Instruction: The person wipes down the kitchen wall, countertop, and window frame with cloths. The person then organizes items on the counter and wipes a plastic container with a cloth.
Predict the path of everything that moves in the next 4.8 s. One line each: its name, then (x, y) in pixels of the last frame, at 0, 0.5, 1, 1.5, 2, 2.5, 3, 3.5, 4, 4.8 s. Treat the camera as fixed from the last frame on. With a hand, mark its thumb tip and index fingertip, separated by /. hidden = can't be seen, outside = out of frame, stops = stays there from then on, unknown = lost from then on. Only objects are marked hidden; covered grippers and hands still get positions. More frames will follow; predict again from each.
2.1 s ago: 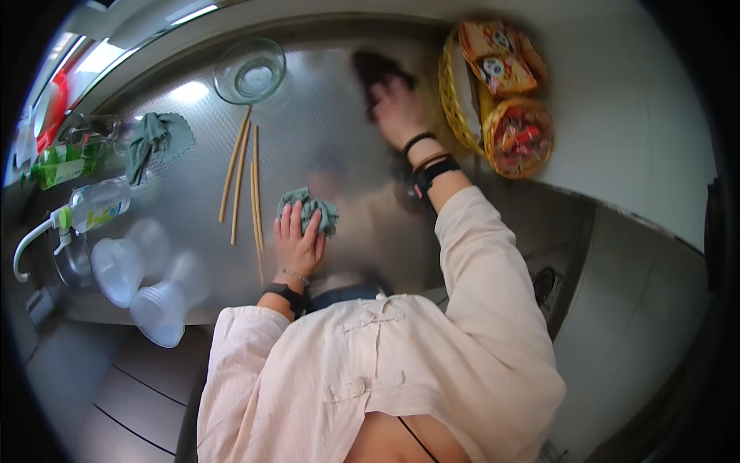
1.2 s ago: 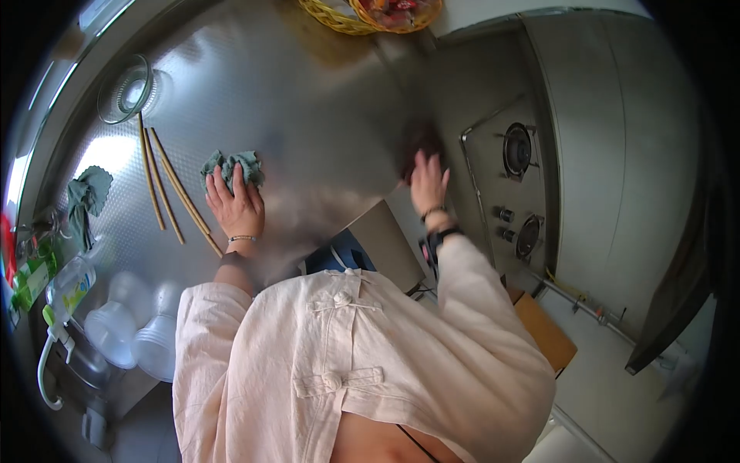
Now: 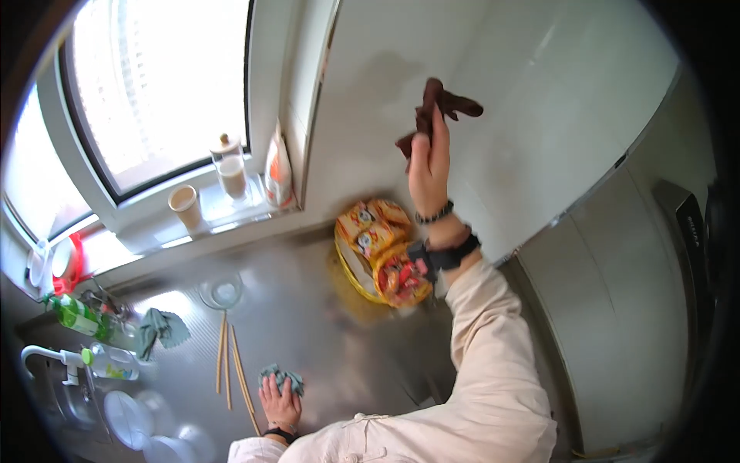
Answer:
dark brown cloth: (435, 112) (442, 27) outside (476, 10) (372, 12) outside outside (414, 78) (345, 93) (368, 98)
crumpled green cloth: (281, 380) (281, 381) (295, 356) (292, 353) (292, 354) (291, 354) (291, 350) (289, 354) stops
left hand: (295, 396)/(287, 380) (296, 397)/(288, 381) (304, 356)/(292, 342) (308, 357)/(293, 345) (306, 351)/(290, 341) (310, 355)/(298, 341) (307, 351)/(293, 334) (306, 353)/(291, 335) (306, 357)/(294, 342) (309, 359)/(298, 343)
right hand: (420, 136)/(429, 109) (400, 24)/(411, 23) outside (452, 6)/outside (362, 31)/(368, 15) outside outside (392, 83)/(409, 59) (338, 121)/(332, 109) (348, 116)/(351, 89)

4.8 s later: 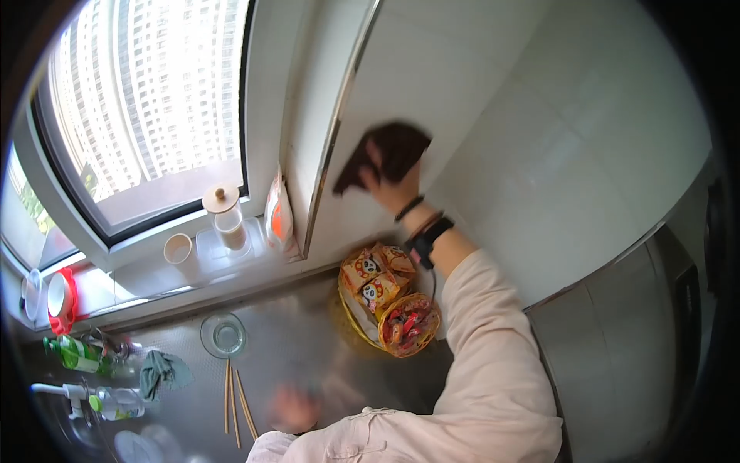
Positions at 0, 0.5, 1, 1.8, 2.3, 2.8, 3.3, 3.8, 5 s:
dark brown cloth: (385, 152) (452, 138) (445, 41) (389, 11) (305, 66) (298, 108) (321, 89) (382, 190) (420, 385)
right hand: (360, 172)/(365, 140) (433, 134)/(460, 127) (395, 41)/(430, 7) (350, 23)/outside (317, 96)/(323, 72) (309, 131)/(318, 116) (331, 122)/(323, 98) (364, 189)/(397, 167) (424, 363)/(413, 373)

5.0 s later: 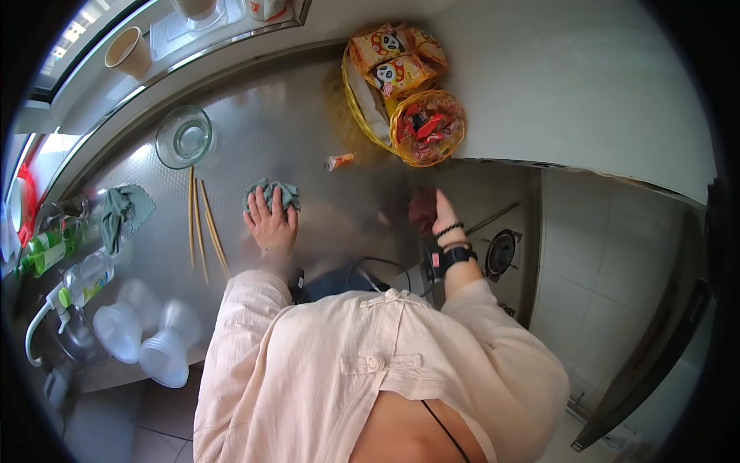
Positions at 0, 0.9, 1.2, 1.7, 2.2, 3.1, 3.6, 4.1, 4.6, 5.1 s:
dark brown cloth: (424, 208) (421, 169) (421, 167) (429, 165) (421, 171) outside outside outside (396, 11) (322, 45)
crumpled green cloth: (273, 196) (309, 204) (336, 192) (406, 167) (346, 148) (251, 229) (252, 228) (253, 228) hidden hidden
stacked yellow wicker snack baskets: (402, 94) (406, 96) (403, 92) (402, 93) (391, 98) (278, 150) stops
small orange wrapped candy: (341, 161) (341, 161) (348, 161) (425, 132) (386, 140) hidden hidden hidden hidden hidden
left hand: (289, 209)/(276, 189) (313, 192)/(297, 171) (345, 170)/(333, 157) (424, 142)/(400, 119) (350, 123)/(336, 132) (274, 230)/(254, 220) stops
right hand: (435, 183)/(419, 191) (437, 141)/(430, 135) (440, 136)/(432, 130) (439, 136)/(432, 129) (430, 145)/(425, 137) outside (347, 0)/outside outside outside (336, 57)/(333, 55)

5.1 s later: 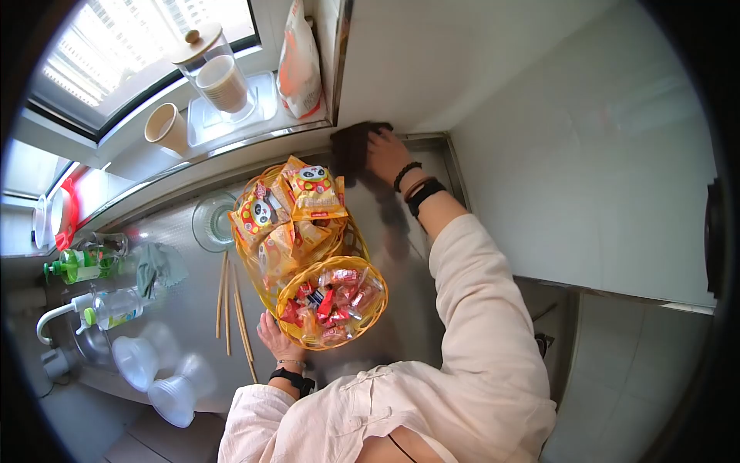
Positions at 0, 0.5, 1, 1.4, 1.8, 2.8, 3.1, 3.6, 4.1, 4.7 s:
dark brown cloth: (358, 145) (391, 144) (370, 176) (382, 201) (415, 195) (413, 188) (406, 254) (453, 286) (418, 278) (396, 205)
right hand: (371, 160)/(370, 156) (375, 156)/(384, 139) (354, 203)/(350, 191) (377, 228)/(378, 216) (394, 222)/(396, 204) (402, 217)/(405, 199) (405, 287)/(396, 268) (478, 283)/(474, 267) (447, 297)/(443, 284) (372, 221)/(376, 196)

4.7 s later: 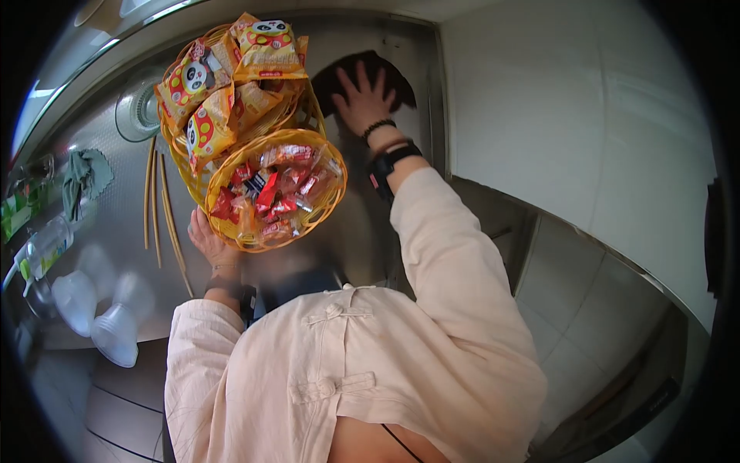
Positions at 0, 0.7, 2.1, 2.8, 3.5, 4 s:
dark brown cloth: (364, 83) (389, 228) (392, 53) (321, 264) (408, 228) (358, 238)
crumpled green cloth: hidden hidden hidden (237, 228) (242, 244) (241, 244)
left hand: (235, 218)/(210, 202) (236, 218)/(209, 203) (232, 213)/(199, 208) (237, 221)/(217, 203) (245, 241)/(226, 223) (247, 241)/(229, 225)
right hand: (333, 98)/(341, 71) (381, 244)/(389, 221) (390, 64)/(402, 47) (316, 279)/(316, 264) (400, 232)/(405, 220) (348, 252)/(351, 236)

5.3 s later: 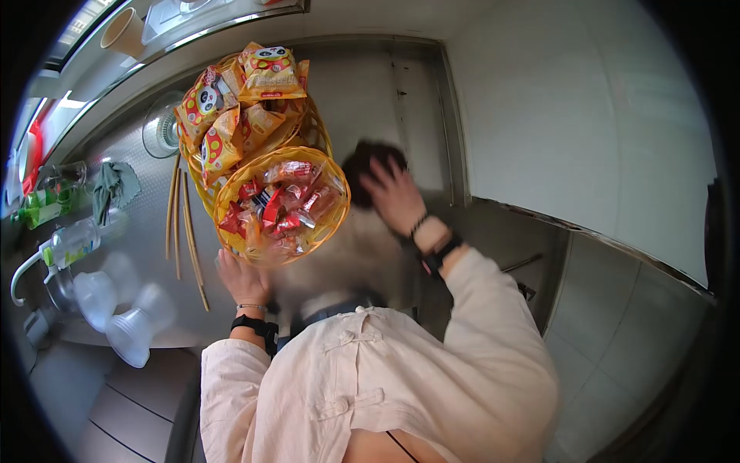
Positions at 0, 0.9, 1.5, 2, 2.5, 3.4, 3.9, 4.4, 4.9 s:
dark brown cloth: (375, 171) (397, 209) (458, 257) (473, 271) (468, 210) (466, 202) (469, 223) (462, 204) (486, 216)
right hand: (377, 198)/(363, 180) (398, 230)/(392, 211) (445, 269)/(451, 256) (464, 282)/(464, 273) (474, 222)/(480, 210) (452, 214)/(464, 202) (454, 227)/(465, 216) (457, 218)/(465, 201) (490, 221)/(496, 214)

